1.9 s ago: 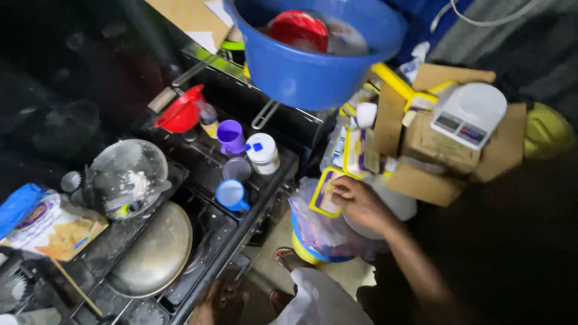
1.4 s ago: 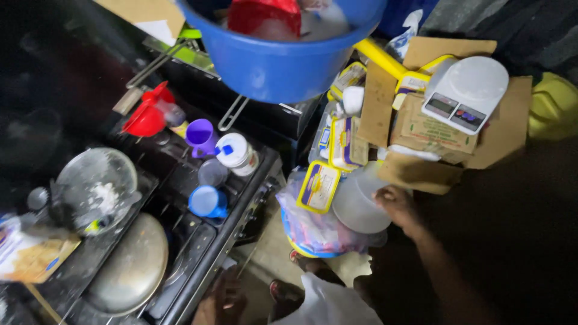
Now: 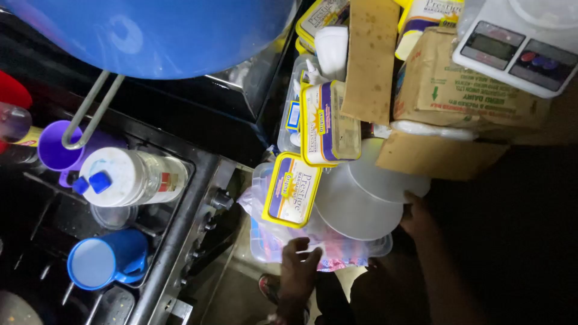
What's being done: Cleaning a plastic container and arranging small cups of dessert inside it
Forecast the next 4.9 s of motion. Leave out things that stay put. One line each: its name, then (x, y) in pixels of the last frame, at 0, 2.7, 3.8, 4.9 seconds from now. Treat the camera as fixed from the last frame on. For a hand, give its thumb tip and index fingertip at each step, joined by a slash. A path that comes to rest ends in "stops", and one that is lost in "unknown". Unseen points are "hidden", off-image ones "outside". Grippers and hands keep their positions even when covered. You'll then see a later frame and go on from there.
clear plastic container lid: (316, 227) (316, 227) (316, 227) (338, 251)
yellow margarine tub: (292, 190) (383, 64) stops
white round boards: (366, 194) (270, 249) (547, 32) (487, 53)
left hand: (317, 247)/(306, 237) (242, 292)/(220, 264) (271, 251)/(264, 239) (262, 305)/(258, 285)
right hand: (405, 192)/(406, 184) (406, 98)/(403, 95) outside (405, 241)/(407, 250)

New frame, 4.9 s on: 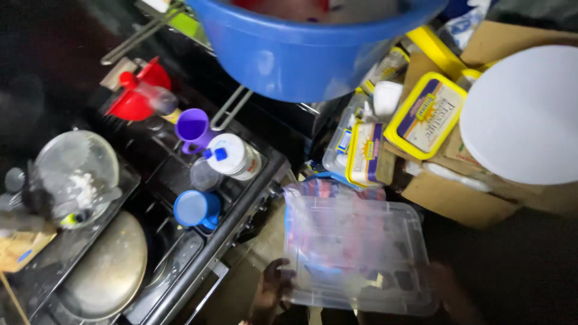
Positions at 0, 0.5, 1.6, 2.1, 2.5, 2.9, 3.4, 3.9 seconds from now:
clear plastic container lid: (355, 255) (273, 320) hidden outside outside outside outside outside
crumpled white tissue: (86, 190) (86, 190) (86, 190) (86, 190) (86, 190) (116, 166) outside outside
left hand: (288, 279)/(286, 263) outside unknown
right hand: (414, 261)/(414, 271) (378, 262)/(377, 264) outside outside (78, 307)/(76, 287) (122, 163)/(118, 160) outside outside

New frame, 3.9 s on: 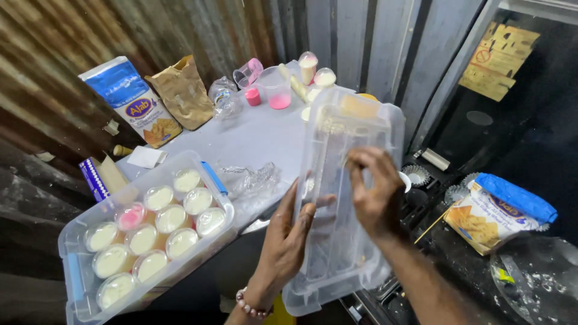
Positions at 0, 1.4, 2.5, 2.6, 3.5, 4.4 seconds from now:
clear plastic container lid: (345, 199) (346, 192) (309, 124) (312, 126) (328, 129) (326, 129)
crumpled white tissue: (348, 160) (332, 152) (304, 205) (309, 189) (307, 146) (359, 94)
left hand: (310, 202)/(307, 169) (328, 186)/(320, 159) (275, 135)/(288, 122) (276, 137)/(287, 124) (296, 142)/(297, 122) (291, 138)/(299, 121)
right hand: (349, 164)/(345, 161) (331, 159)/(328, 147) (312, 209)/(302, 207) (317, 199)/(307, 197) (310, 162)/(299, 155) (366, 109)/(358, 102)

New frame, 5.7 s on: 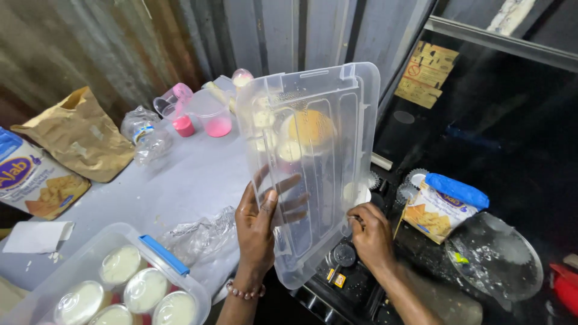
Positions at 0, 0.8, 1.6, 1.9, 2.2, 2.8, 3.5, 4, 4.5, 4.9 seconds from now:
clear plastic container lid: (310, 170) (321, 192) (317, 196) (314, 192) (301, 165) (435, 145) (459, 165) (399, 207) outside outside
crumpled white tissue: (353, 218) (315, 119) (288, 93) (274, 139) (331, 159) (391, 214) (457, 258) hidden hidden hidden
left hand: (275, 190)/(269, 165) (289, 202)/(284, 170) (284, 197)/(283, 166) (282, 193)/(280, 163) (266, 185)/(261, 153) (346, 216)/(351, 185) (379, 231)/(392, 197) (439, 287)/(442, 266) outside outside
right hand: (351, 217)/(345, 214) (322, 118)/(316, 117) (299, 104)/(288, 104) (276, 139)/(272, 142) (336, 162)/(331, 161) (395, 217)/(394, 211) (457, 249)/(457, 238) (471, 213)/(456, 188) (281, 315)/(259, 283) (139, 266)/(134, 279)

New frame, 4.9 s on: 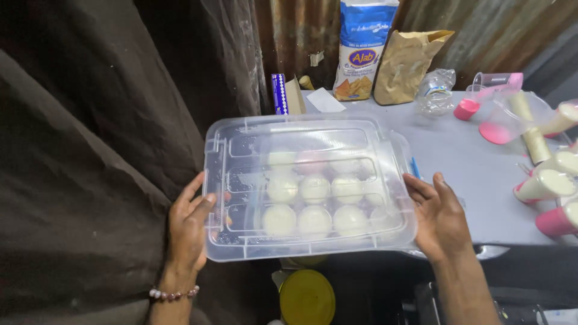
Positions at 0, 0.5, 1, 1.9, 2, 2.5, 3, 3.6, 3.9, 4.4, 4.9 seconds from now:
clear plastic container lid: (307, 187) (334, 189) (330, 191) (333, 195) (331, 196) (327, 193) (345, 181) (357, 173) (364, 171) (371, 171) (371, 171)
clear container with blue latches holding dessert cups: (325, 191) (325, 191) (331, 193) (334, 197) (332, 198) (327, 196) (346, 185) (356, 179) (364, 177) (372, 177) (372, 177)
dessert cup with dark pink base: (559, 219) (559, 219) (559, 219) (559, 219) (559, 219) (559, 219) (559, 219) (564, 215) (568, 216) (437, 143) (326, 143)
left hand: (215, 196)/(207, 174) (254, 181)/(245, 165) (254, 181)/(262, 179) (257, 178)/(252, 187) (257, 180)/(251, 185) (248, 181)/(253, 180) (272, 171)/(274, 173) (288, 166)/(285, 166) (290, 167)/(290, 167) (290, 166)/(289, 170) (292, 159)/(280, 144)
right hand: (438, 177)/(413, 180) (406, 184)/(415, 175) (410, 183)/(407, 181) (403, 170)/(413, 188) (402, 171)/(412, 184) (417, 178)/(401, 185) (437, 164)/(438, 182) (548, 217)/outside (561, 215)/outside (438, 157)/(454, 113) (324, 156)/(319, 114)

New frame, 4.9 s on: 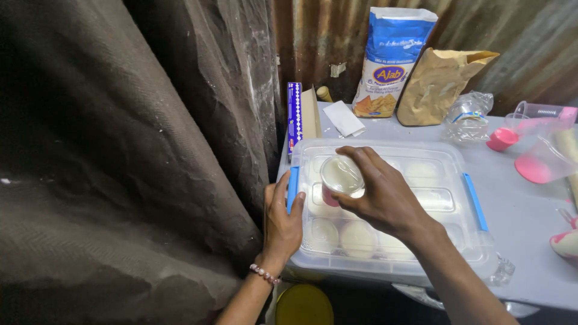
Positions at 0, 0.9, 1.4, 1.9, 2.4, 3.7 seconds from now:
dessert cup with dark pink base: (340, 180) (335, 182) (334, 185) (338, 182) (332, 183) (330, 184)
cream and pink dessert cup: (566, 245) outside outside (397, 185) (388, 188) (388, 188)
cream and pink dessert cup: outside outside outside outside outside (532, 175)
left hand: (300, 193)/(289, 172) (354, 211)/(329, 176) (353, 210)/(326, 179) (355, 208)/(329, 176) (351, 209)/(323, 176) (350, 211)/(326, 176)
right hand: (337, 199)/(335, 149) outside outside (393, 204)/(409, 158) (435, 205)/(448, 158) (537, 194)/(565, 148)

